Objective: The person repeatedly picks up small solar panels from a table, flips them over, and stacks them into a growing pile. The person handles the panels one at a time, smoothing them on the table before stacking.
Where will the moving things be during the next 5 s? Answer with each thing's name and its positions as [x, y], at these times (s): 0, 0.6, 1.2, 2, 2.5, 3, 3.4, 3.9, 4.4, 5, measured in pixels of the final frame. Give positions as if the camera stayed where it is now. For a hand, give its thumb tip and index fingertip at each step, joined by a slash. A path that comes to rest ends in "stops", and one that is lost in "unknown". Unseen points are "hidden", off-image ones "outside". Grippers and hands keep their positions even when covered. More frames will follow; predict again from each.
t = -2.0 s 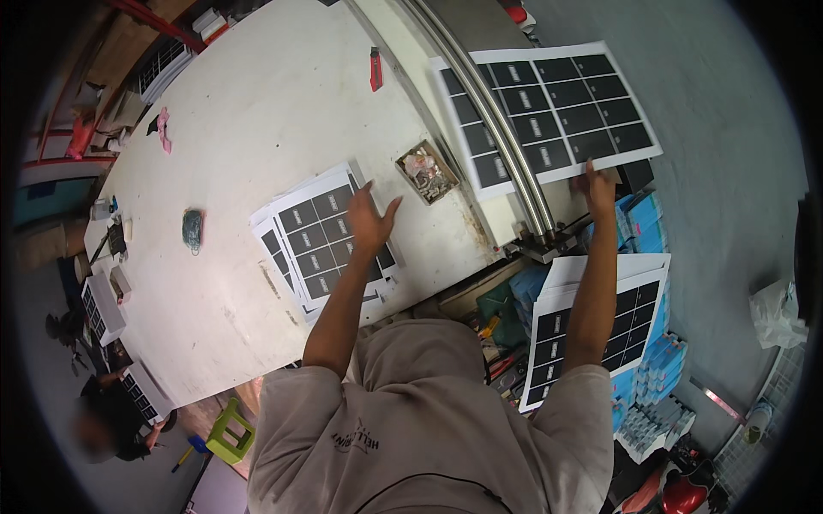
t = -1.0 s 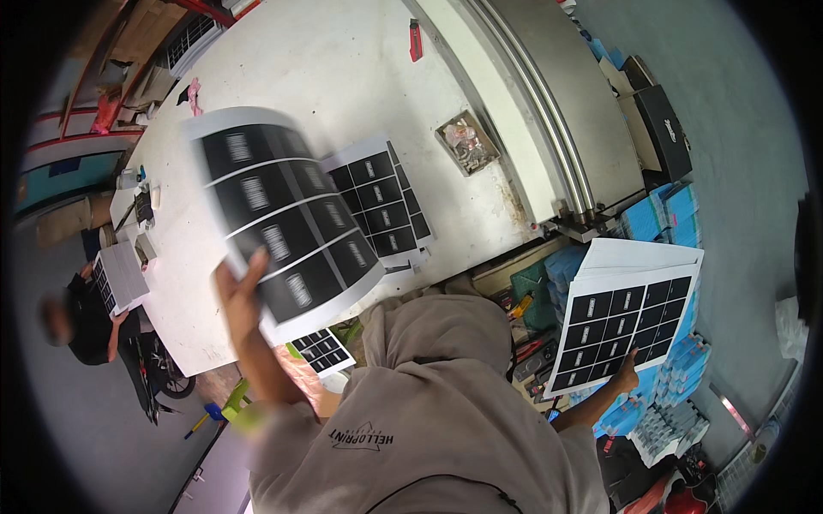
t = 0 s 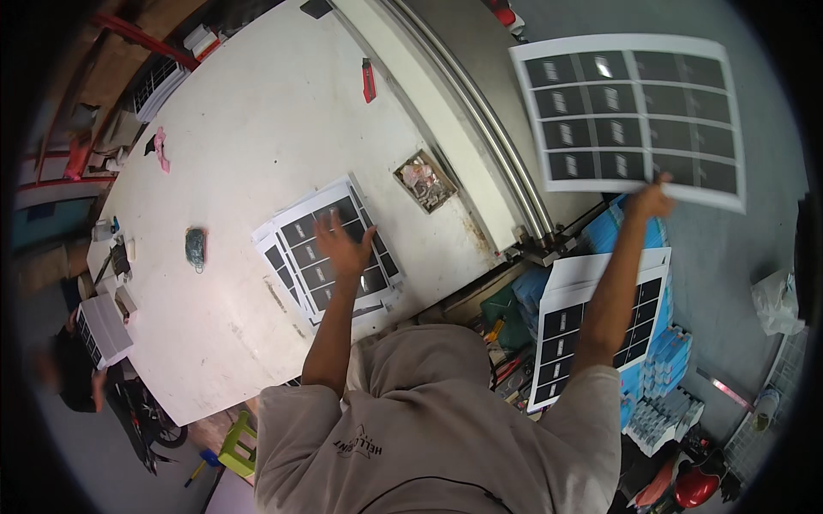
black-panel printed sheet: [633, 118] [463, 152] [251, 288] [340, 245] [345, 242] [345, 242] [345, 242] [345, 242] hidden hidden
black-panel printed sheet: [594, 334] [594, 334] [599, 335] [634, 331] [709, 269] [658, 103] [711, 142] [680, 140] [653, 108] [477, 142]
black-panel printed sheet: hidden hidden hidden hidden [670, 230] [528, 92] [468, 124] [226, 288] [320, 248] [346, 254]
black-panel printed sheet: hidden hidden hidden hidden [595, 338] [595, 338] [595, 338] [595, 338] [595, 338] [608, 326]
left hand: [372, 230]/[334, 212] [386, 202]/[386, 203] [230, 322]/[226, 311] [344, 259]/[295, 250] [380, 220]/[338, 197] [467, 152]/[446, 147] [402, 182]/[391, 180] [207, 317]/[188, 300] [335, 257]/[282, 255] [412, 186]/[400, 186]
right hand: [663, 172]/[657, 183] [623, 340]/[622, 369] [621, 362]/[619, 383] [678, 376]/[679, 385] [721, 341]/[716, 353] [687, 167]/[685, 173] [736, 237]/[726, 233] [738, 243]/[728, 240] [700, 179]/[696, 185] [634, 290]/[638, 305]

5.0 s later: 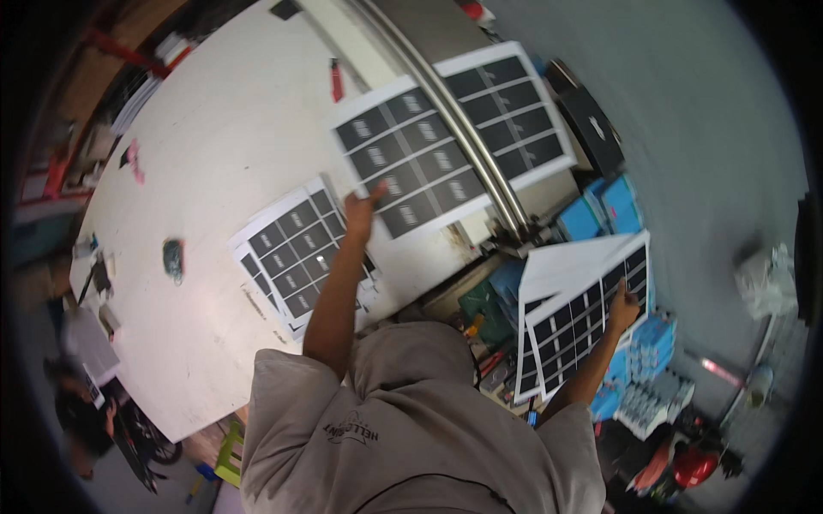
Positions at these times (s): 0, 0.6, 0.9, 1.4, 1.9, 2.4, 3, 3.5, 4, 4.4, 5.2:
black-panel printed sheet: [450, 139] [211, 284] [293, 256] [308, 252] [308, 252] [308, 252] hidden hidden hidden hidden hidden
black-panel printed sheet: [589, 316] [597, 342] [686, 253] [507, 103] [380, 165] [241, 269] [300, 254] [301, 252] hidden hidden hidden
black-panel printed sheet: hidden hidden [579, 331] [579, 331] [579, 331] [582, 335] [599, 92] [442, 133] [279, 225] [290, 258] [298, 257]
black-panel printed sheet: hidden hidden hidden hidden hidden hidden [575, 328] [575, 328] [575, 328] [658, 311] [531, 88]
left hand: [386, 185]/[374, 185] [172, 328]/[158, 312] [269, 280]/[258, 280] [325, 233]/[298, 227] [315, 215]/[304, 214] [216, 324]/[189, 305] [337, 239]/[285, 224] [382, 179]/[380, 181] [217, 300]/[202, 292] [275, 284]/[264, 284] [402, 177]/[386, 170]
right hand: [614, 280]/[619, 295] [614, 373]/[619, 386] [678, 315]/[674, 316] [551, 149]/[551, 152] [601, 336]/[592, 360] [619, 352]/[619, 374] [649, 146]/[653, 161] [607, 258]/[614, 267] [603, 333]/[599, 354] [673, 359]/[685, 363] [581, 175]/[582, 181]

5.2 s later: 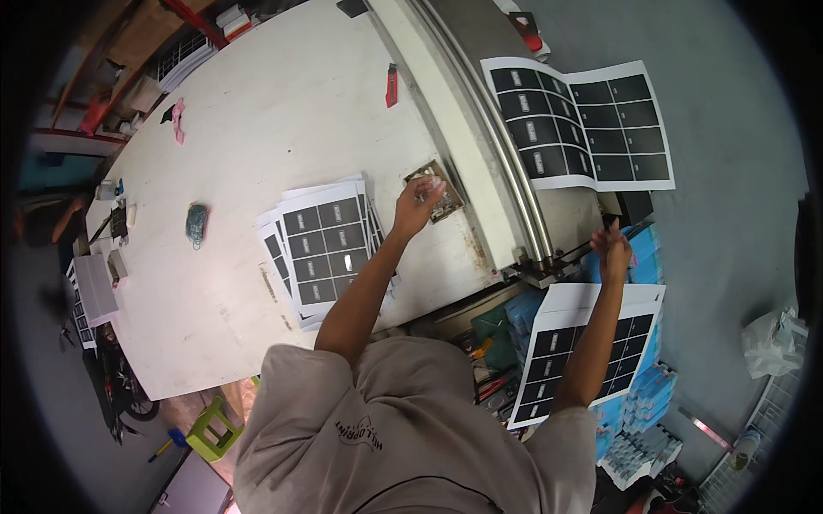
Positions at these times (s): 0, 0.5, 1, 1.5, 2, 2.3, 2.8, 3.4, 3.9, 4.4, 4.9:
black-panel printed sheet: [579, 126] [587, 125] [566, 116] [440, 154] [204, 289] [225, 321] [213, 328] [203, 410] [176, 357] [229, 333] [227, 331]
left hand: [442, 189]/[426, 180] [461, 171]/[455, 174] [476, 163]/[470, 169] [368, 203]/[365, 201] [217, 358]/[207, 327] [234, 361]/[230, 352] [205, 370]/[174, 377] [218, 421]/[214, 414] [212, 387]/[192, 380] [251, 340]/[235, 344] [248, 341]/[235, 345]
right hand: [612, 219]/[611, 225] [585, 171]/[585, 172] [566, 172]/[572, 178] [600, 277]/[594, 285] [402, 216]/[398, 208] [297, 274]/[264, 276] [244, 328]/[233, 318] [216, 391]/[214, 385] [239, 329]/[239, 307] [284, 360]/[287, 339] [270, 330]/[248, 319]

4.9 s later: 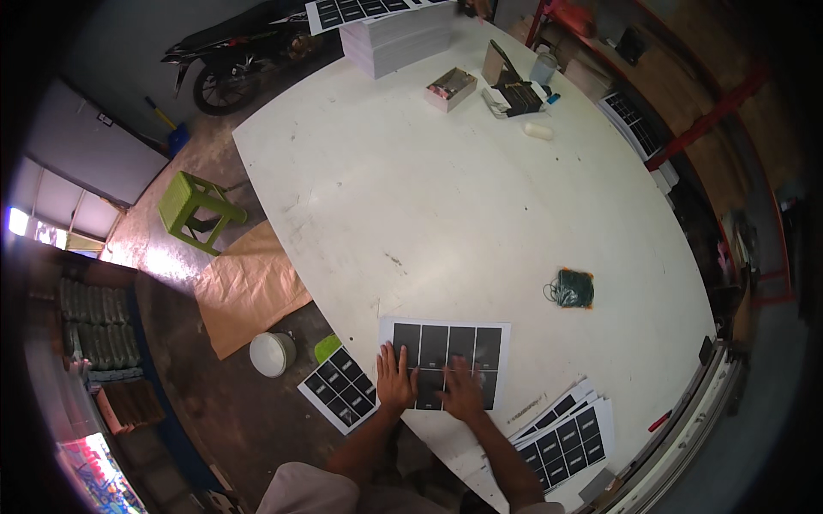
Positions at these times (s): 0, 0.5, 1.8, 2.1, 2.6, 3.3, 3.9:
right hand: [439, 392]/[448, 364] [404, 360]/[413, 327] [516, 345]/[540, 333] stops

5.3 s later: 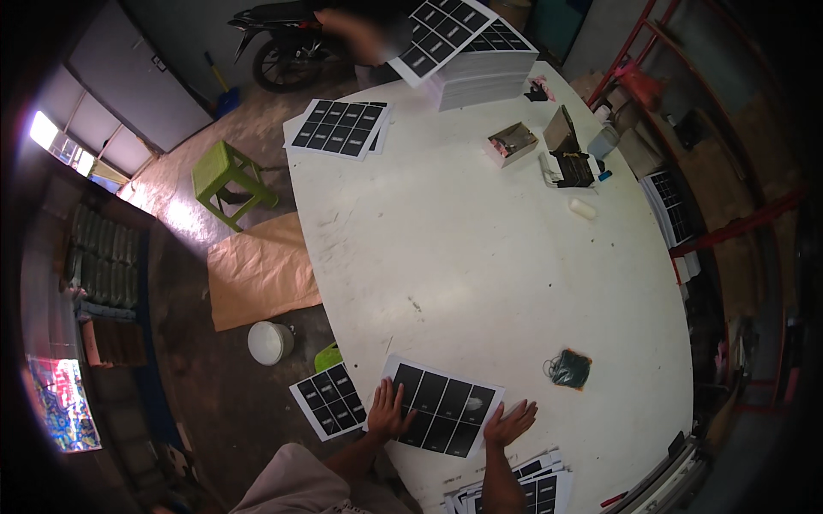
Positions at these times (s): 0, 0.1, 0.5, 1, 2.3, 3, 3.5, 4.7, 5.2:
bag of green rubber bands: [571, 369] [571, 369] [571, 369] [571, 369] [571, 369] [571, 369] [571, 369] [571, 369] [586, 380]

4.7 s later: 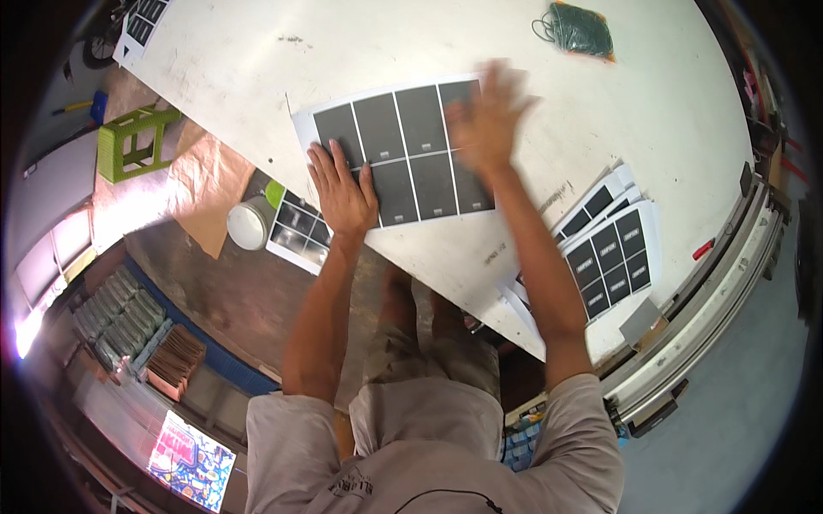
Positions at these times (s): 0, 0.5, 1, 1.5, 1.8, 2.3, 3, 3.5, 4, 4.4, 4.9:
black-panel printed sheet: [404, 154] [404, 154] [404, 154] [404, 154] [404, 154] [402, 151] [400, 141] [461, 195] [444, 118] [435, 114] [436, 123]
bag of green rubber bands: [580, 31] [617, 34] [626, 32] stops
left hand: [366, 167]/[331, 143] [365, 168]/[327, 144] [380, 170]/[332, 138] [432, 186]/[398, 142] [362, 181]/[316, 153] [354, 105]/[317, 73] [356, 235]/[379, 207] [304, 277]/[357, 293] unknown
right hand: [440, 114]/[466, 75] [416, 123]/[428, 75] [437, 167]/[451, 124] [462, 154]/[475, 120] [455, 154]/[471, 121] [441, 159]/[466, 119] [474, 311]/[523, 284] [485, 346]/[520, 335] [599, 451]/[626, 414] [560, 331]/[556, 294] [507, 317]/[495, 303]

